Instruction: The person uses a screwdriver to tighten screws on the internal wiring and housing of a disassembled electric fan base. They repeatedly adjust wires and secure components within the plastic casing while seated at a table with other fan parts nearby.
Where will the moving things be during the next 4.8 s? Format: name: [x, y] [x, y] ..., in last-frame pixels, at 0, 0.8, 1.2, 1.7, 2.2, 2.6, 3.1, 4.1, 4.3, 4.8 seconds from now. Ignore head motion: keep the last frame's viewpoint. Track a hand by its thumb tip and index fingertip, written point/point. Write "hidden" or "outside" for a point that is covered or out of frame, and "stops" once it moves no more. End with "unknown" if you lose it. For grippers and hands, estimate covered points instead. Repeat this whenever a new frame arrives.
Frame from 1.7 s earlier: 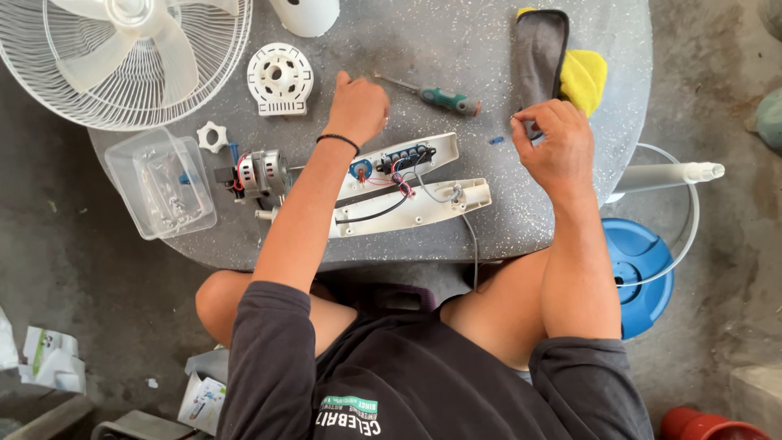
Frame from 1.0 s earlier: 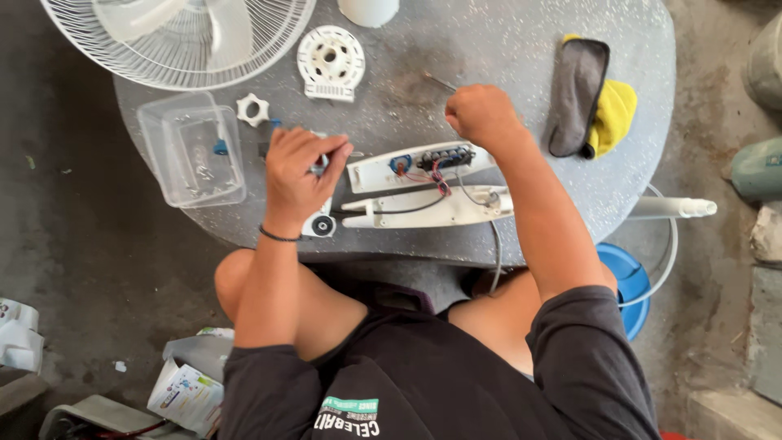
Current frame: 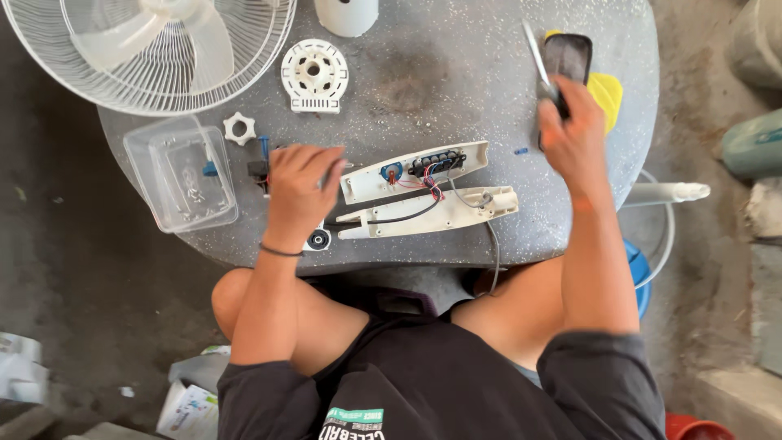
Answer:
green-handled screwdriver: [546, 86] [536, 157] [518, 169] [509, 176] [510, 175] [504, 174] [539, 173] [518, 204] [501, 208] [468, 202]
small metal screw: hidden hidden [448, 116] [448, 130] [449, 132] [446, 139] [481, 124] [471, 165] [451, 175] hidden
left hand: [342, 161]/[342, 152] [418, 121]/[417, 120] [446, 123]/[447, 119] [445, 134]/[448, 131] [444, 137]/[446, 133] [442, 142]/[443, 136] [396, 169]/[398, 159] [414, 176]/[412, 165] stops
right hand: [548, 105]/[550, 83] [551, 174]/[561, 150] [533, 187]/[542, 161] [524, 191]/[533, 166] [526, 188]/[533, 165] [526, 192]/[523, 176] [546, 195]/[558, 170] [527, 225]/[534, 200] [509, 227]/[515, 203] [477, 219]/[481, 198]

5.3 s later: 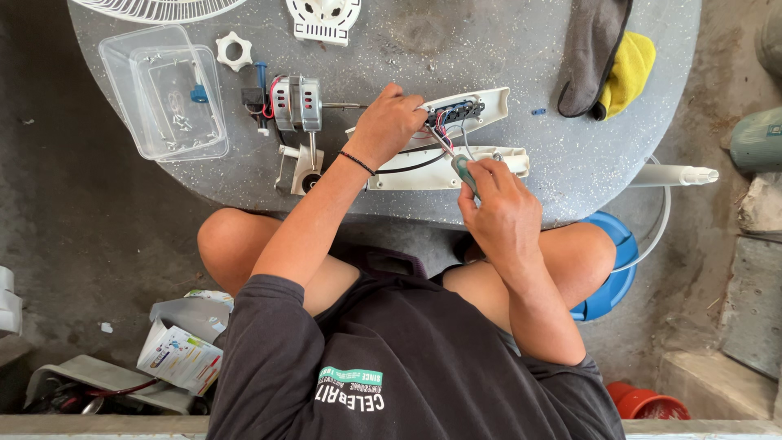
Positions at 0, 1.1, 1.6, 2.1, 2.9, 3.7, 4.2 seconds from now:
green-handled screwdriver: [459, 163] [443, 158] [448, 155] stops
right hand: [466, 184]/[470, 165] [451, 190]/[452, 172] [449, 190]/[463, 168] [442, 180]/[458, 164] [443, 182]/[468, 166] [464, 187]/[470, 161] [450, 179]/[467, 163]

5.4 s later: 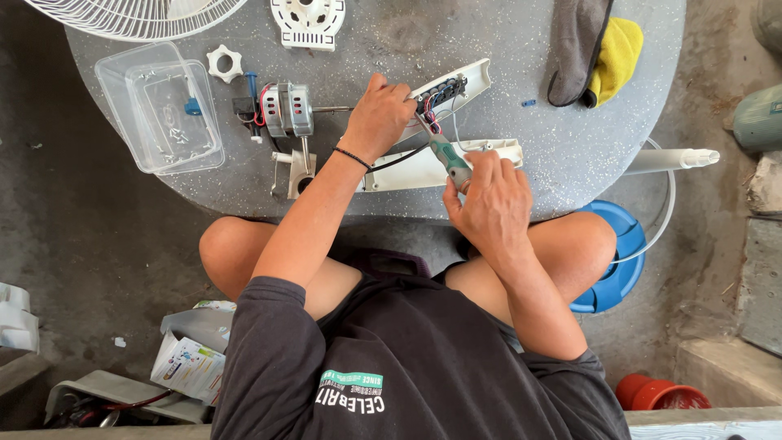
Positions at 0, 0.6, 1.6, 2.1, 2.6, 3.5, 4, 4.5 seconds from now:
green-handled screwdriver: [441, 147] [441, 146] [546, 102] [535, 108] [520, 61] [520, 61] [520, 61] [529, 115]
left hand: [405, 107]/[405, 116] [405, 108]/[404, 112] [408, 91]/[407, 79] [407, 107]/[414, 55] [416, 114]/[416, 86] [423, 113]/[424, 90] [245, 80]/[241, 67] [161, 130]/[142, 111]
right hand: [450, 178]/[470, 161] [442, 169]/[476, 183] [553, 135]/[573, 130] [535, 126]/[550, 110] [481, 95]/[494, 54] [483, 92]/[489, 76] [538, 114]/[550, 89] [531, 149]/[549, 136]

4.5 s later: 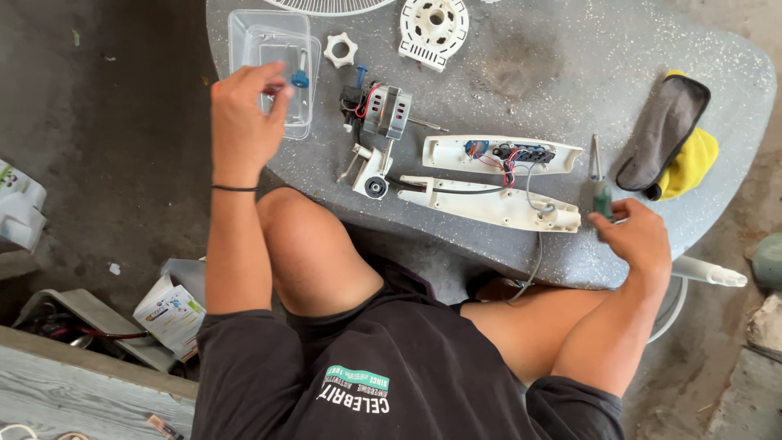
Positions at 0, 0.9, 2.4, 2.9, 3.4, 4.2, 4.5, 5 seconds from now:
green-handled screwdriver: [599, 186] [662, 166] [613, 167] [616, 169] [617, 169] [658, 208] [618, 205] [600, 200]
white casing half with switches and wiring: [502, 154] [502, 154] [502, 154] [502, 154] [502, 154] [504, 153] [490, 148] [486, 151]
small metal screw: hidden hidden [567, 104] [581, 104] [578, 114] [624, 153] [596, 162] [584, 159]
left hand: [290, 89]/[284, 67] [513, 99]/[506, 107] [566, 104]/[571, 89] [573, 97]/[580, 96] [574, 110]/[574, 104] [543, 159]/[550, 113] [547, 160]/[551, 125] [546, 160]/[541, 144]
right hand: [593, 217]/[612, 212] [670, 192]/[683, 191] [626, 193]/[644, 182] [626, 196]/[653, 185] [626, 194]/[656, 188] [667, 242]/[693, 239] [627, 236]/[649, 231] [608, 229]/[627, 223]

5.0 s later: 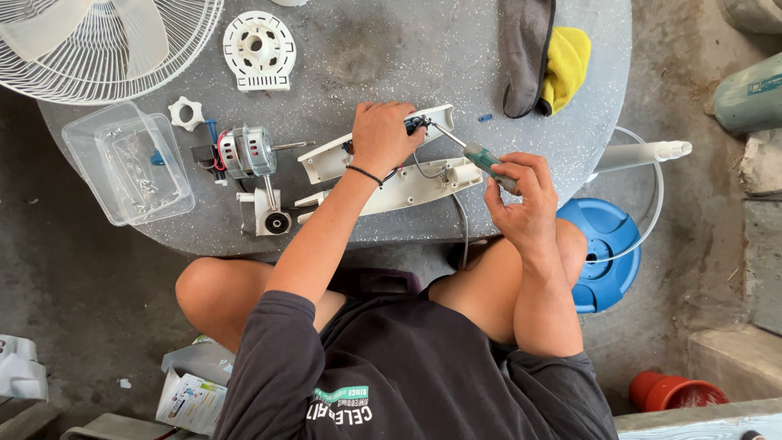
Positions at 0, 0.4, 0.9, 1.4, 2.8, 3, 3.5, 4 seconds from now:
green-handled screwdriver: [474, 153] [471, 155] [464, 159] stops
right hand: [490, 178]/[499, 167] [483, 180]/[491, 168] [481, 191]/[487, 172] [472, 182]/[479, 173] [470, 182]/[482, 172] [472, 190]/[477, 177] [473, 187]/[482, 172] [467, 186]/[480, 167]

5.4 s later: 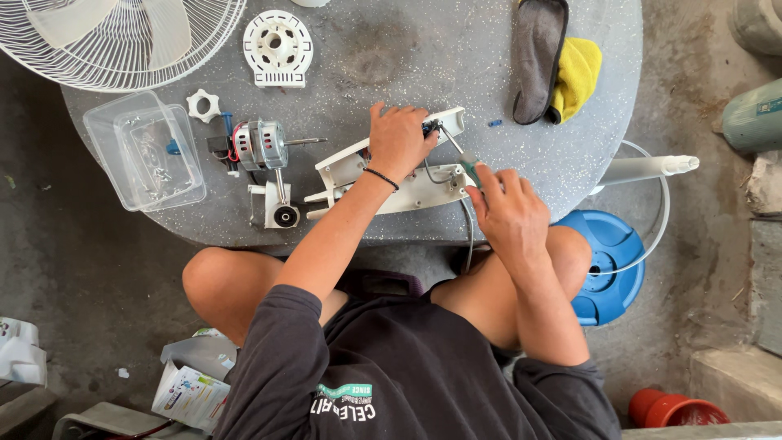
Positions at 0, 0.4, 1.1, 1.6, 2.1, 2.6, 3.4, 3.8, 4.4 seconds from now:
green-handled screwdriver: [468, 163] [469, 158] [466, 159] [468, 158] [467, 156] [466, 156] [467, 164] [465, 171] [526, 165]
left hand: [434, 134]/[424, 123] [436, 132]/[426, 120] [436, 129]/[425, 118] [436, 130]/[425, 117] [434, 129]/[423, 118] [434, 130]/[424, 118] [436, 129]/[426, 115] [440, 135]/[430, 123] [368, 147]/[353, 113]
right hand: [470, 187]/[480, 167] [483, 188]/[475, 163] [467, 177]/[477, 156] [467, 175]/[478, 156] [475, 185]/[466, 166] [476, 185]/[465, 167] [467, 188]/[460, 176] [466, 196]/[464, 181] [527, 201]/[518, 186]

